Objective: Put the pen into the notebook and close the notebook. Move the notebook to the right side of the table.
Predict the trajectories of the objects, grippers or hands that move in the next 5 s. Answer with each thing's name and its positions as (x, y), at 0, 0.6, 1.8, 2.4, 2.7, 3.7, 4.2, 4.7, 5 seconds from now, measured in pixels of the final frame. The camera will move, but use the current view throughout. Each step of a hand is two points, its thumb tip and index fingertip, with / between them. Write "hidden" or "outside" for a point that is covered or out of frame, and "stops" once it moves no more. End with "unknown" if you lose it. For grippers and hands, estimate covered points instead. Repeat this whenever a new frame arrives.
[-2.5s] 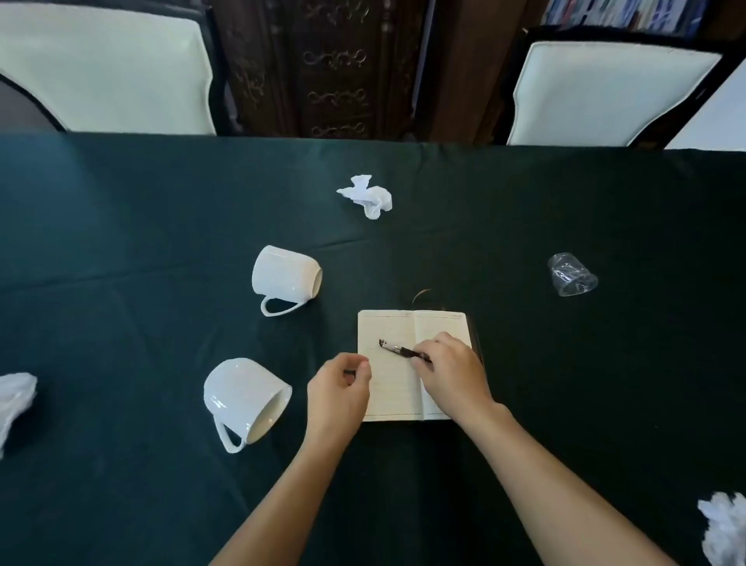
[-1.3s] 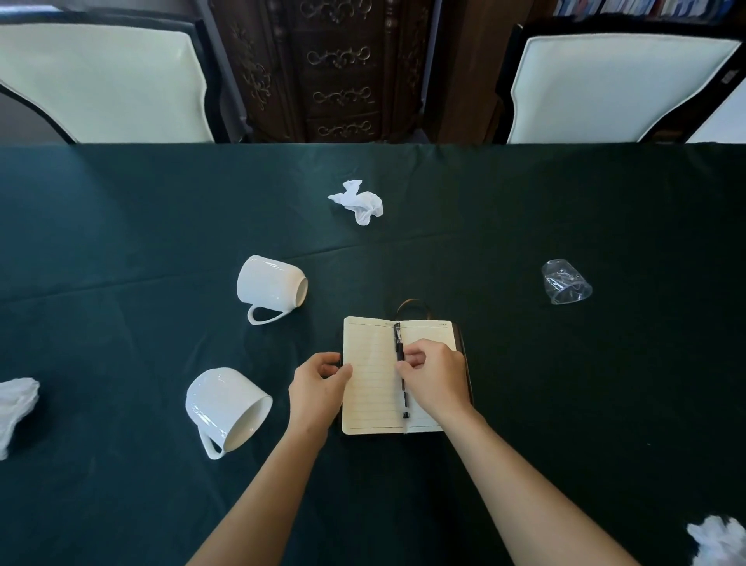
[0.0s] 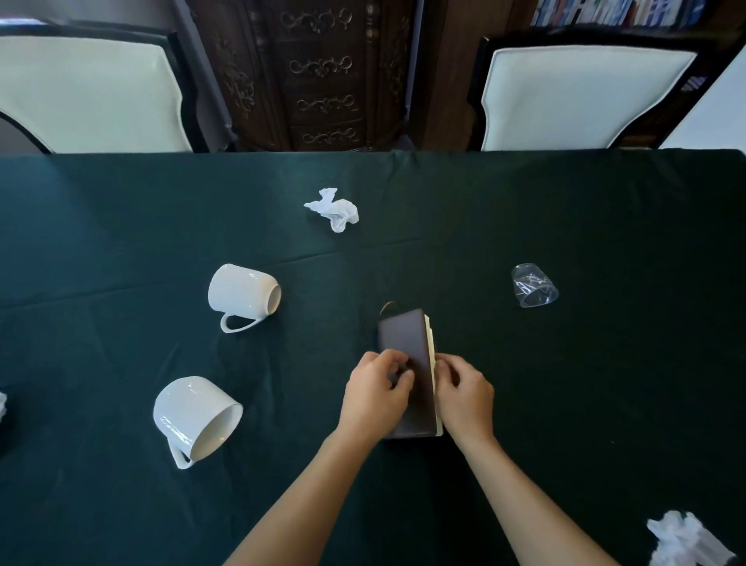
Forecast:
brown notebook: (410, 373) (414, 379) (447, 395) outside outside hidden hidden outside outside
left hand: (409, 369)/(406, 358) (411, 381)/(377, 350) (437, 373)/(433, 365) (490, 544)/(490, 526) outside unknown
right hand: (443, 363)/(435, 359) (428, 371)/(441, 361) (458, 376)/(451, 361) outside/(534, 532) outside unknown

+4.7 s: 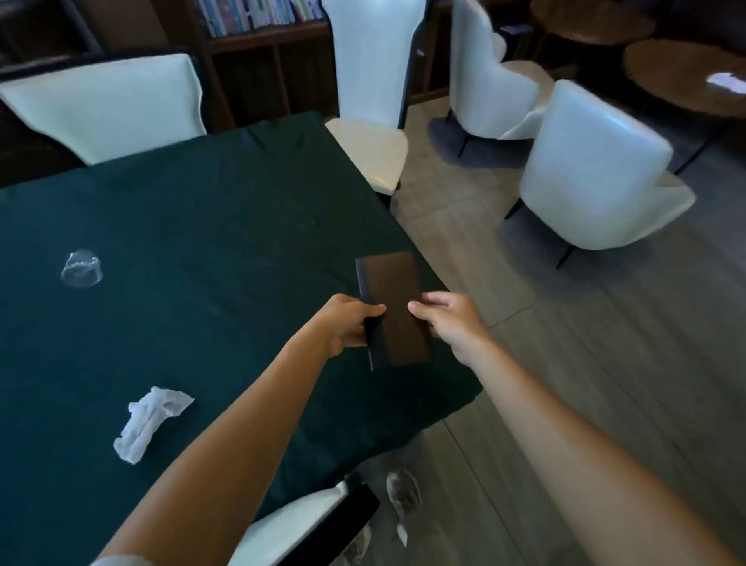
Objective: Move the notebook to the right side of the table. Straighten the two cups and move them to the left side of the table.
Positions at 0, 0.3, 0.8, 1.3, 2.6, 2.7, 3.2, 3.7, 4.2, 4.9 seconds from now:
brown notebook: (393, 310) (421, 307) (424, 311) (422, 306) (396, 353) (396, 353) hidden hidden hidden hidden
left hand: (385, 312)/(378, 313) (400, 323)/(390, 328) (404, 336)/(392, 342) (381, 303)/(363, 291) (329, 352)/(315, 333) (274, 370)/(259, 357) outside outside outside outside
right hand: (409, 304)/(418, 296) (416, 311)/(423, 304) (418, 324)/(427, 328) (411, 321)/(412, 292) (347, 315)/(350, 286) (300, 327)/(306, 299) outside outside outside outside

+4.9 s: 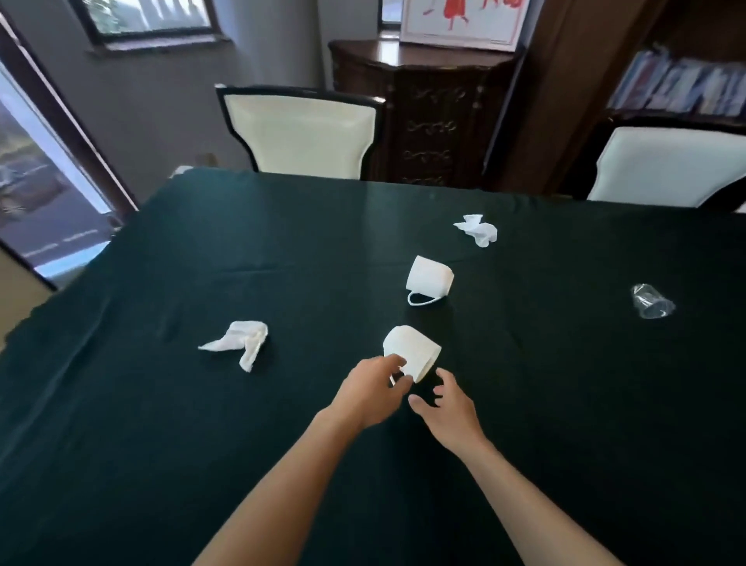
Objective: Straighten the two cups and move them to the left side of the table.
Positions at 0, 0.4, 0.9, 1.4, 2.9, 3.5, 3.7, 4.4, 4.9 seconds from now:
white mug: (413, 351) (414, 348) (410, 344) (407, 336) stops
left hand: (408, 375)/(403, 364) (400, 343)/(406, 332) (396, 338)/(401, 322) (384, 344)/(391, 330) (408, 270)/(418, 273) (415, 277)/(422, 276) (418, 282)/(424, 284) (404, 290)/(393, 270) (404, 286)/(402, 294)
right hand: (411, 396)/(437, 369) (399, 373)/(428, 352) (404, 369)/(428, 337) (388, 359)/(415, 315) (421, 290)/(431, 257) (408, 287)/(428, 267) (408, 294)/(433, 271) (436, 313)/(453, 295) (416, 340)/(420, 341)

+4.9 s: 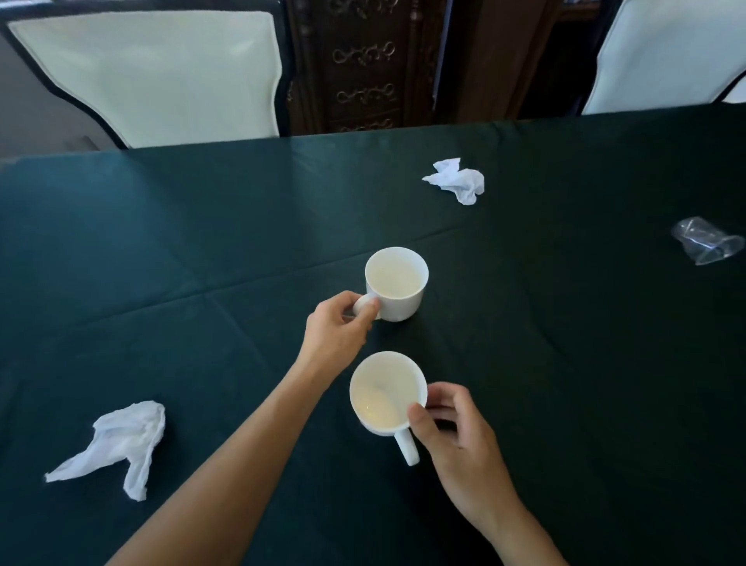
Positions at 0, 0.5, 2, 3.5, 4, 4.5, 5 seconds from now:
white mug: (388, 394) (387, 394) (62, 464) hidden outside outside outside
white mug: (396, 282) (396, 283) outside hidden hidden outside outside
left hand: (372, 296)/(372, 308) (370, 297)/(381, 315) outside unknown
right hand: (414, 408)/(418, 395) (393, 434)/(384, 462) outside unknown

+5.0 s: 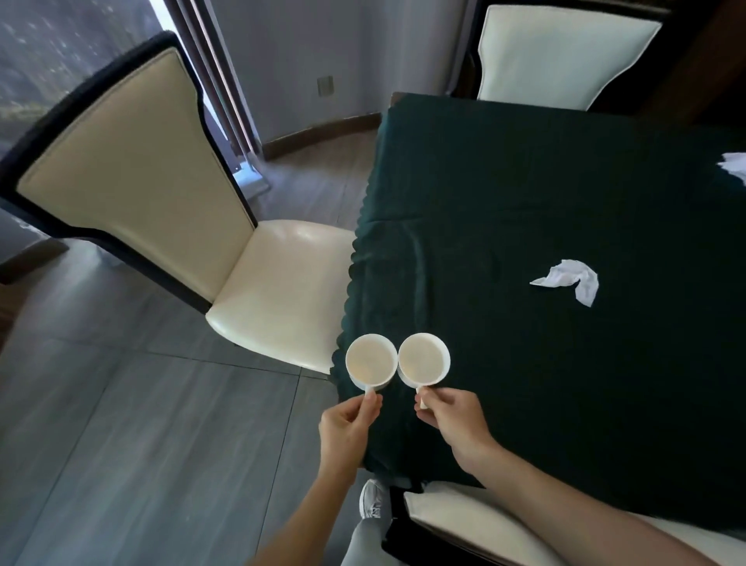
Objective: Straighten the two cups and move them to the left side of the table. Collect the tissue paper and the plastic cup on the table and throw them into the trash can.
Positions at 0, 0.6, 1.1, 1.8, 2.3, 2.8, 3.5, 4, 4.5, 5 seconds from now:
crumpled white tissue: (571, 278) (571, 278) (571, 278) (571, 278) (571, 278) (571, 278) (571, 278) (569, 275) (603, 253) (664, 239)
left hand: (372, 393)/(381, 398) (374, 390)/(383, 398) (362, 373)/(355, 382) (677, 331)/(643, 315) outside (698, 317)/(679, 322) (592, 287)/(588, 287) (570, 273)/(565, 268) (614, 246)/(612, 236) (683, 237)/(678, 228)
right hand: (422, 390)/(415, 406) (424, 391)/(419, 408) (437, 385)/(437, 399) (701, 367)/(692, 332) outside outside (662, 292)/(645, 284) (594, 271)/(587, 263) (619, 240)/(614, 238) (683, 226)/(680, 224)

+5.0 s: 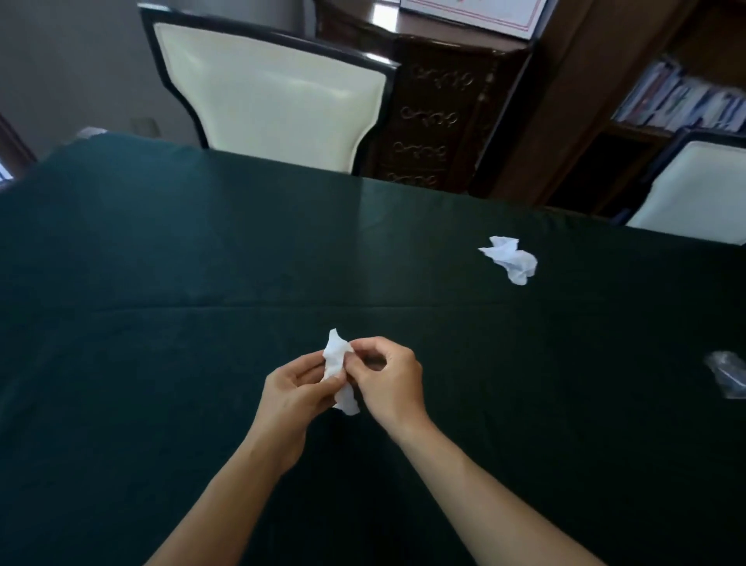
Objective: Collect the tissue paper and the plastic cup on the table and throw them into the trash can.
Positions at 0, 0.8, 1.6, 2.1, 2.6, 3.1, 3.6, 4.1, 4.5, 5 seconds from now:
crumpled white tissue: (339, 369) (493, 352) (496, 346) (522, 329) (648, 372) outside outside outside hidden hidden
crumpled white tissue: (511, 259) (511, 259) (506, 259) (542, 328) hidden hidden hidden hidden hidden hidden
left hand: (342, 374)/(347, 355) (495, 349)/(499, 338) (497, 340)/(497, 329) (527, 325)/(539, 306) (668, 365)/(672, 367) outside outside outside outside outside
right hand: (349, 353)/(344, 351) (539, 321)/(534, 313) (522, 280)/(518, 285) (559, 346)/(554, 350) (667, 377)/(659, 368) outside outside outside outside outside

